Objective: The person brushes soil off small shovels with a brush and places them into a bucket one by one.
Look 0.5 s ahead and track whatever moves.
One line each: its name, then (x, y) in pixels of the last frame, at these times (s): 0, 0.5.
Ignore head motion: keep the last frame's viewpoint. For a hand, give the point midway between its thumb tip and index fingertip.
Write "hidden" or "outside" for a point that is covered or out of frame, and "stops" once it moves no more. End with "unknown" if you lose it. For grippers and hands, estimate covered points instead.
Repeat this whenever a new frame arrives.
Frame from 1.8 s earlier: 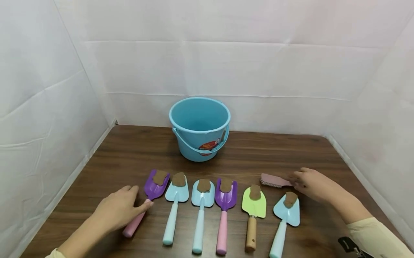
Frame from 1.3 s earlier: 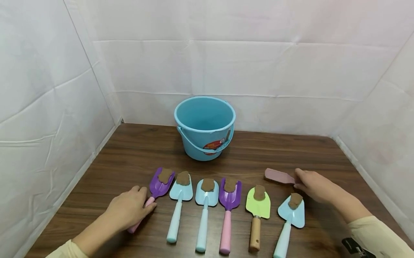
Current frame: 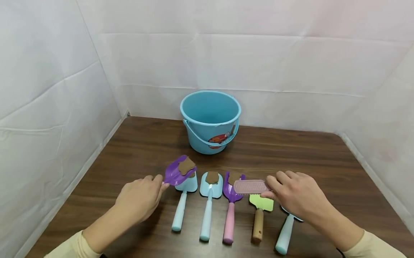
pink scrubbing brush: (261, 187) (225, 194)

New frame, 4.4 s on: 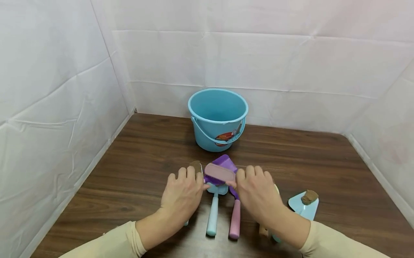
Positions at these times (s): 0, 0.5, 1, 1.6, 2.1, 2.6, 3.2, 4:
purple shovel with pink handle: (207, 181) (205, 181) (209, 180) (210, 187) (212, 188) stops
pink scrubbing brush: (230, 176) (256, 158) (247, 164) (238, 180) (247, 169) (235, 183) stops
left hand: (203, 184) (201, 185) (208, 184) (211, 186) (211, 190) (213, 190) stops
right hand: (240, 180) (262, 166) (257, 173) (249, 185) (257, 177) (247, 186) (248, 186) (246, 189)

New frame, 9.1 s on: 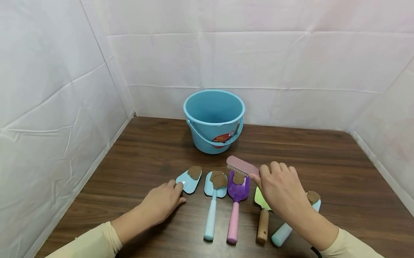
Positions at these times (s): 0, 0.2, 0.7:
left hand: (184, 194) (179, 189) (176, 186)

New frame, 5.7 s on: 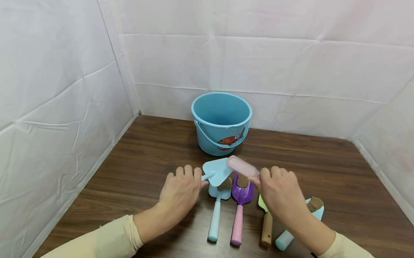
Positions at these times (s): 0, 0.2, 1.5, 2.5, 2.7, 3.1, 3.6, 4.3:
pink scrubbing brush: (252, 171) (240, 185) (235, 188) (245, 170) (240, 177) (255, 161) (254, 164) (259, 163)
light blue pointed shovel: (206, 176) (210, 179) (214, 190) (218, 186) (219, 185) (218, 187) (219, 190) (216, 192)
left hand: (202, 181) (205, 182) (217, 190) (217, 187) (219, 186) (218, 188) (218, 192) (216, 193)
right hand: (259, 183) (252, 192) (247, 194) (255, 180) (251, 185) (262, 174) (261, 177) (265, 176)

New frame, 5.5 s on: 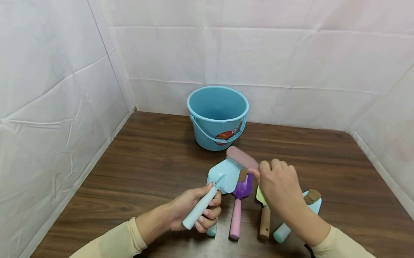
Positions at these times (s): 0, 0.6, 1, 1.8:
pink scrubbing brush: (251, 163) (259, 158) (258, 159) (256, 162)
light blue pointed shovel: (215, 188) (213, 188) (209, 186) (197, 166)
left hand: (214, 191) (213, 190) (210, 187) (193, 167)
right hand: (260, 174) (268, 168) (266, 168) (265, 171)

